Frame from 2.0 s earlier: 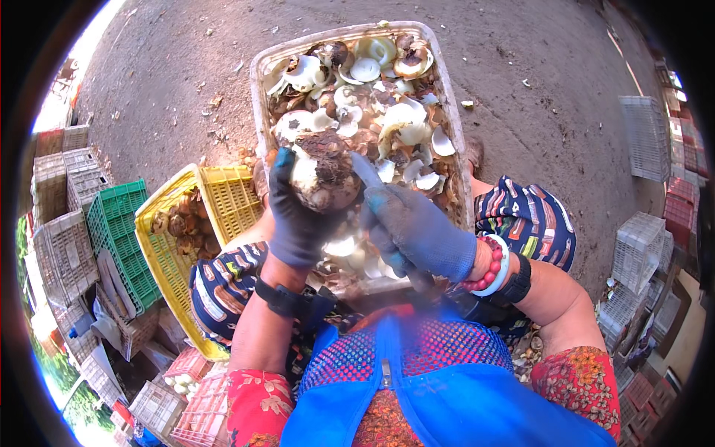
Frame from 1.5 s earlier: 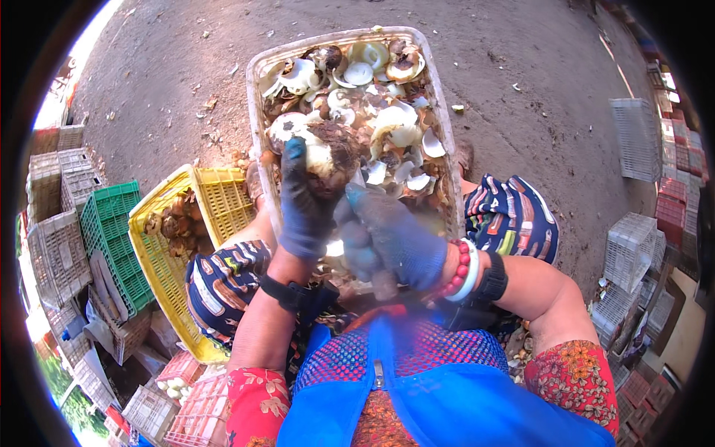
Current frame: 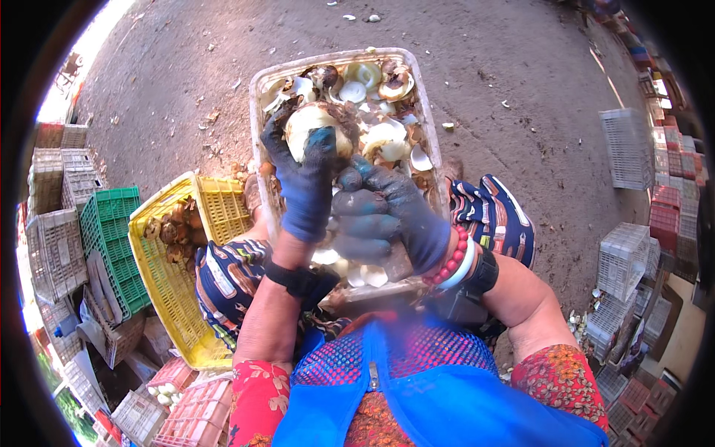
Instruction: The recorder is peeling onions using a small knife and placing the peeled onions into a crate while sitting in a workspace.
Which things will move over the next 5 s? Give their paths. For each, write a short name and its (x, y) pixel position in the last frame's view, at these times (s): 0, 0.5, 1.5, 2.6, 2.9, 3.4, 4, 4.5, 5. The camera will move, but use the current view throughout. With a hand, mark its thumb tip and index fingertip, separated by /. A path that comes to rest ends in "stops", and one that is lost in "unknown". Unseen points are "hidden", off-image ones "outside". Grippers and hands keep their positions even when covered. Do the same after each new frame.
small curved knife: hidden hidden (409, 130) (398, 138) (376, 164) (422, 121) (416, 132) (385, 142) (419, 106)
large onion: (320, 134) (315, 141) (355, 207) (343, 190) (357, 204) (343, 181) (312, 164) (331, 187) (315, 166)
left hand: (333, 140)/(304, 116) (324, 144)/(314, 123) (328, 157)/(370, 161) (352, 208)/(331, 155) (376, 228)/(347, 161) (330, 183)/(351, 159) (269, 162)/(307, 141) (292, 187)/(321, 153) (322, 188)/(319, 153)
right hand: (360, 159)/(359, 183) (356, 188)/(356, 169) (376, 172)/(365, 152) (388, 180)/(383, 152) (376, 201)/(370, 176) (392, 169)/(381, 130) (389, 163)/(387, 148) (366, 187)/(366, 137) (396, 148)/(387, 145)

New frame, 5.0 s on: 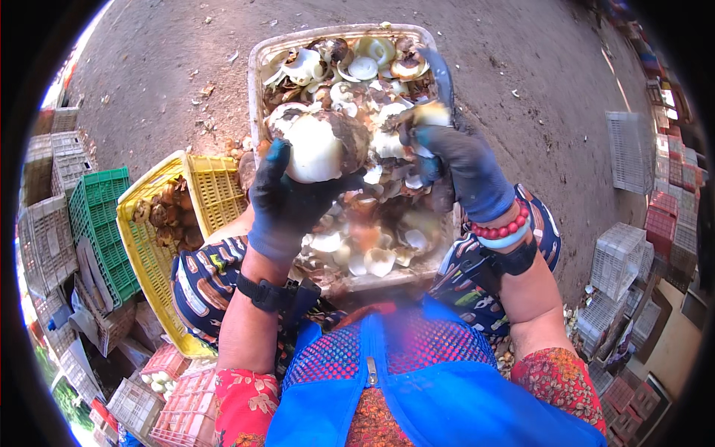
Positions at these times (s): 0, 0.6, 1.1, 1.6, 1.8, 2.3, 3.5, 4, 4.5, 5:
small curved knife: (445, 89) (418, 112) (393, 117) (397, 128) (400, 131) (393, 128) (401, 128) (403, 111) (401, 122) (391, 123)
large onion: (324, 148) (357, 144) (345, 149) (359, 163) (354, 161) (353, 166) (329, 154) (341, 144) (360, 145) (381, 124)
left hand: (331, 172)/(328, 133) (379, 190)/(323, 106) (373, 194)/(317, 106) (381, 196)/(335, 122) (386, 198)/(333, 121) (385, 200)/(325, 127) (352, 180)/(316, 121) (304, 149)/(325, 125) (367, 178)/(337, 125) (321, 146)/(315, 125)
right hand: (416, 132)/(404, 128) (399, 161)/(397, 85) (383, 166)/(370, 97) (394, 176)/(373, 110) (394, 174)/(377, 124) (389, 175)/(367, 119) (382, 184)/(372, 140) (385, 150)/(378, 146) (362, 163)/(381, 126) (427, 111)/(381, 121)

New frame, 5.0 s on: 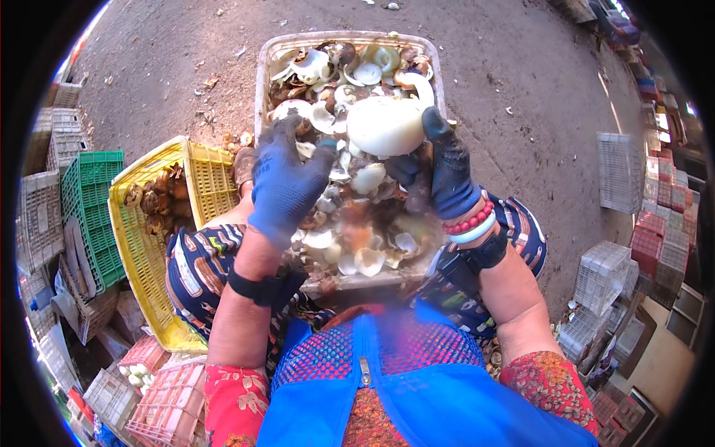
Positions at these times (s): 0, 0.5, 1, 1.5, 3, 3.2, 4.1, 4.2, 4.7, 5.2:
small curved knife: (395, 125) (387, 125) (399, 132) (408, 127) hidden (338, 169) hidden hidden hidden hidden
large onion: (385, 125) (346, 142) (354, 144) (350, 143) (314, 145) (325, 149) (335, 162) (333, 158) (343, 169) (315, 150)
left hand: (325, 141)/(321, 121) (318, 130)/(344, 142) (314, 124)/(329, 117) (305, 121)/(338, 132) (301, 126)/(326, 126) (299, 127)/(329, 121) (342, 168)/(329, 149) (342, 175)/(336, 147) (352, 194)/(361, 164) (339, 163)/(327, 129)
right hand: (430, 116)/(385, 123) (357, 162)/(364, 119) (370, 171)/(369, 124) (377, 153)/(385, 133) (366, 167)/(366, 131) (358, 178)/(356, 124) (350, 157)/(349, 126) (350, 157)/(348, 126) (364, 147)/(370, 133) (366, 149)/(366, 137)

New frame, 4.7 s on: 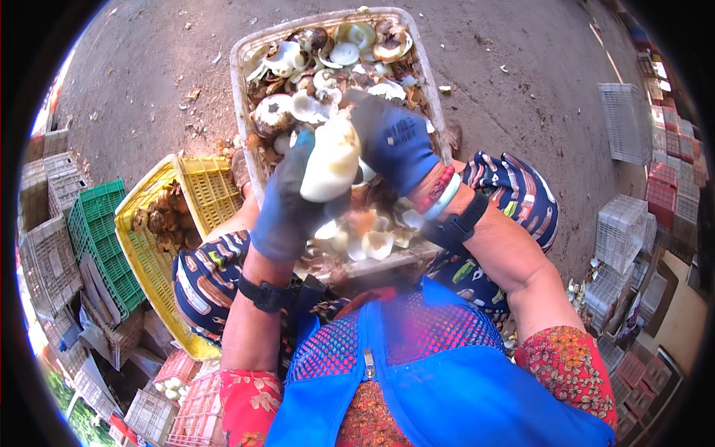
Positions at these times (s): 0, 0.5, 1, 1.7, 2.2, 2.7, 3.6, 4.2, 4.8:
small curved knife: hidden hidden (381, 105) (369, 122) (359, 136) (396, 103) (371, 105) (399, 83) (395, 90)
large onion: (331, 160) (299, 146) (322, 131) (269, 114) (327, 143) (316, 151) (330, 136) (316, 137) (336, 136)
left hand: (345, 184)/(348, 152) (326, 155)/(307, 123) (308, 139)/(308, 114) (284, 129)/(266, 105) (332, 164)/(317, 118) (303, 153)/(324, 125) (326, 149)/(335, 129) (326, 164)/(320, 136) (327, 149)/(335, 133)
right hand: (354, 132)/(357, 116) (353, 135)/(350, 122) (346, 142)/(349, 119) (345, 172)/(341, 143) (349, 161)/(339, 120) (362, 150)/(354, 134) (353, 136)/(358, 120) (375, 128)/(361, 124) (363, 137)/(367, 118)

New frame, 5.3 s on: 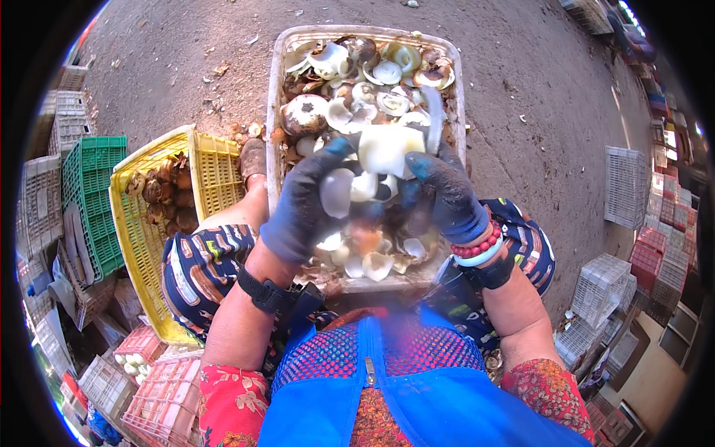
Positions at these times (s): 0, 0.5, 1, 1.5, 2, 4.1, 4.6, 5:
small curved knife: (435, 125) (419, 155) (428, 143) (438, 132) (428, 137) hidden hidden hidden
large onion: (388, 150) (386, 157) (380, 164) (382, 159) (379, 162) hidden hidden hidden
curved white onion layer: hidden hidden hidden hidden hidden (421, 122) (356, 191) (384, 174)
small white onion piece: hidden hidden hidden hidden hidden hidden (311, 206) (329, 178)
left hand: (361, 156)/(373, 153) (372, 176)/(375, 144) (358, 176)/(369, 149) (358, 166)/(369, 149) (361, 173)/(364, 145) outside (278, 260)/(280, 223) (331, 198)/(347, 179)
right hand: (411, 165)/(397, 135) (386, 180)/(407, 136) (382, 182)/(398, 140) (397, 164)/(395, 137) (388, 181)/(387, 140) (458, 125)/(399, 121) (409, 170)/(347, 198) (393, 185)/(375, 166)

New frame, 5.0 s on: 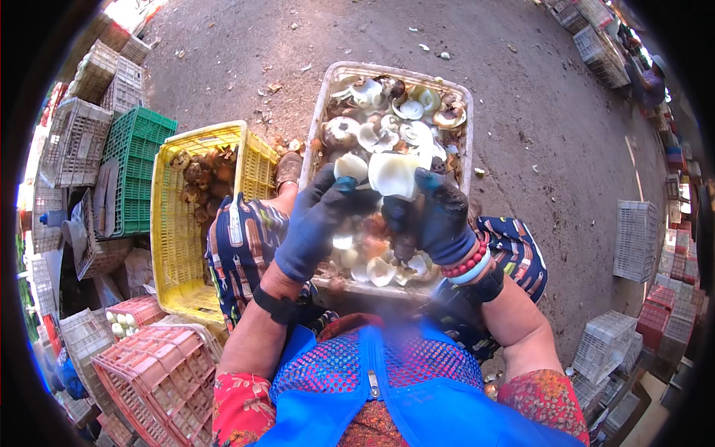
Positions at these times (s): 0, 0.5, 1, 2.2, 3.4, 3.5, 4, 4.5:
small curved knife: hidden hidden hidden (384, 150) hidden hidden (382, 159) (381, 170)
small white onion piece: (351, 169) (308, 163) (342, 180) (345, 207) hidden hidden hidden hidden
small peeled onion: hidden hidden hidden hidden (338, 202) (332, 202) (348, 179) (357, 200)
left hand: (349, 181)/(364, 175) (303, 167)/(312, 163) (331, 181)/(344, 183) (333, 210)/(359, 200) (329, 197)/(330, 198) (332, 205)/(333, 207) (358, 201)/(345, 161) (358, 220)/(359, 172)
right hand: (398, 180)/(388, 170) (411, 167)/(399, 169) (375, 192)/(370, 186) (390, 175)/(393, 167) (366, 207)/(371, 186) (365, 202)/(369, 187) (362, 187)/(357, 175) (371, 203)/(366, 196)

